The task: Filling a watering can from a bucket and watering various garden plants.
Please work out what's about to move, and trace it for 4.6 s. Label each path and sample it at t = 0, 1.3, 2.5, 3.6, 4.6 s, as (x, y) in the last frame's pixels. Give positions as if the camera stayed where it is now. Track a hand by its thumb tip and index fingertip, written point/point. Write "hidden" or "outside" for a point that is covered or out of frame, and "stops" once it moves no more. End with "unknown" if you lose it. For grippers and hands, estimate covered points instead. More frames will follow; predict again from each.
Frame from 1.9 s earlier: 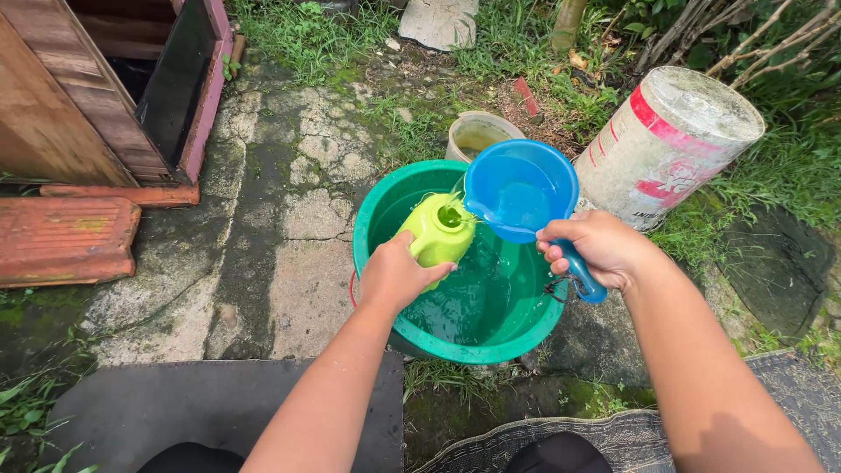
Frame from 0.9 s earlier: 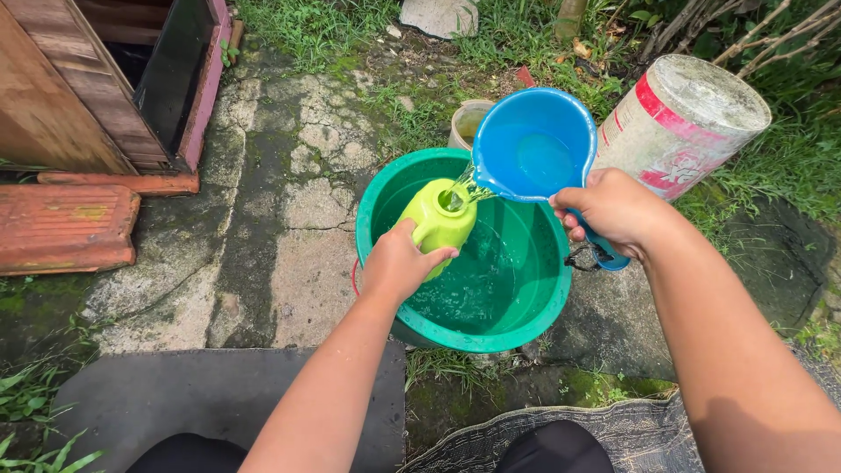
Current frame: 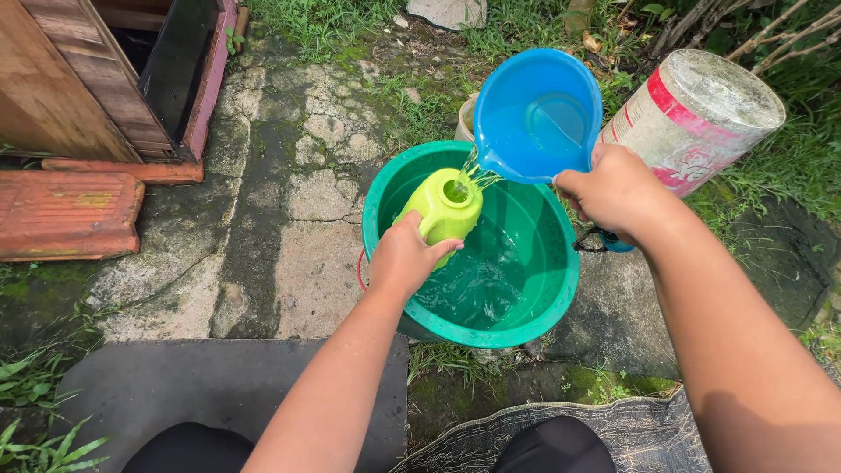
lime green watering can: (442, 210) (442, 208) (428, 197) (447, 214) (445, 214)
blue plastic water dipper: (539, 118) (535, 148) (488, 227) (535, 166) (542, 145)
left hand: (457, 245)/(423, 238) (458, 240)/(425, 236) (446, 231)/(416, 236) (457, 249)/(429, 245) (455, 245)/(429, 243)
right hand: (566, 186)/(576, 196) (549, 210)/(574, 194) (492, 254)/(494, 254) (547, 215)/(553, 224) (562, 199)/(573, 218)

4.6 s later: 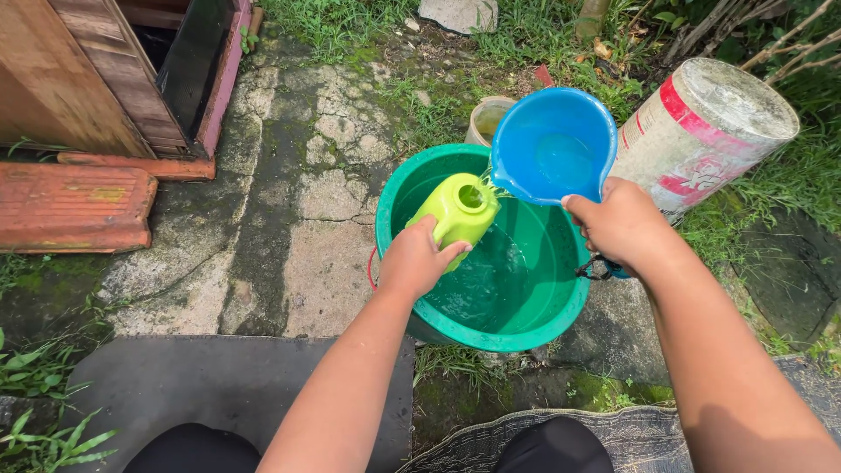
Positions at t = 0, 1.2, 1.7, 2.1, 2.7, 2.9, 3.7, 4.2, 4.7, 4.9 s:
blue plastic water dipper: (553, 148) (522, 145) (555, 182) (502, 243) (507, 243) (537, 219) (538, 154) (540, 145) (536, 158) (547, 163)
right hand: (572, 202)/(582, 222) (545, 205)/(572, 181) (566, 235)/(591, 222) (505, 277)/(506, 272) (513, 265)/(516, 269) (544, 257)/(548, 264) (561, 211)/(564, 223) (564, 202)/(581, 200) (556, 213)/(577, 206) (567, 217)/(586, 215)

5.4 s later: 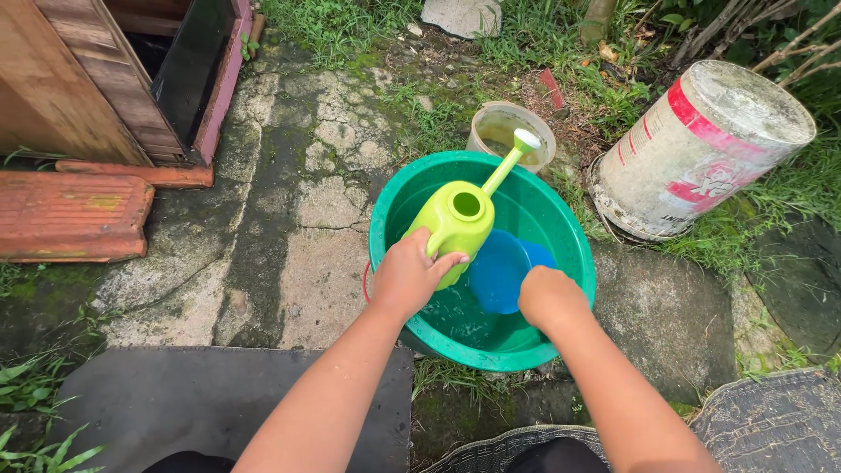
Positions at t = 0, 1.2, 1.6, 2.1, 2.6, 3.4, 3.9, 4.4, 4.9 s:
lime green watering can: (452, 223) (552, 185) outside hidden hidden hidden hidden hidden hidden
blue plastic water dipper: (506, 271) (448, 226) (448, 226) (448, 226) hidden hidden hidden hidden hidden
left hand: (463, 256)/(431, 259) (499, 174)/(490, 176) (780, 123)/outside outside unknown
right hand: (532, 292)/(540, 295) (555, 201)/(576, 212) outside unknown

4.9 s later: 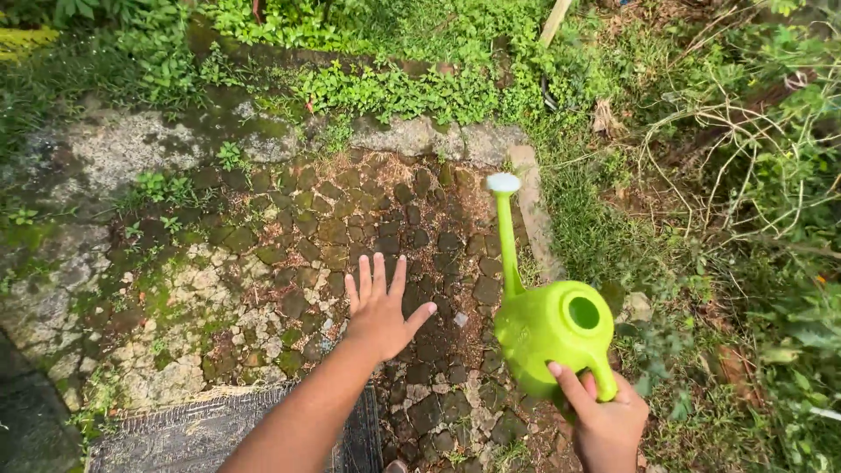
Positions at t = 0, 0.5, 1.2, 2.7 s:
lime green watering can: (553, 336) (496, 140) outside outside
left hand: (435, 300)/(401, 258) (394, 109)/(371, 70) outside outside
right hand: (558, 369)/(590, 405) (502, 159)/(518, 176) outside outside

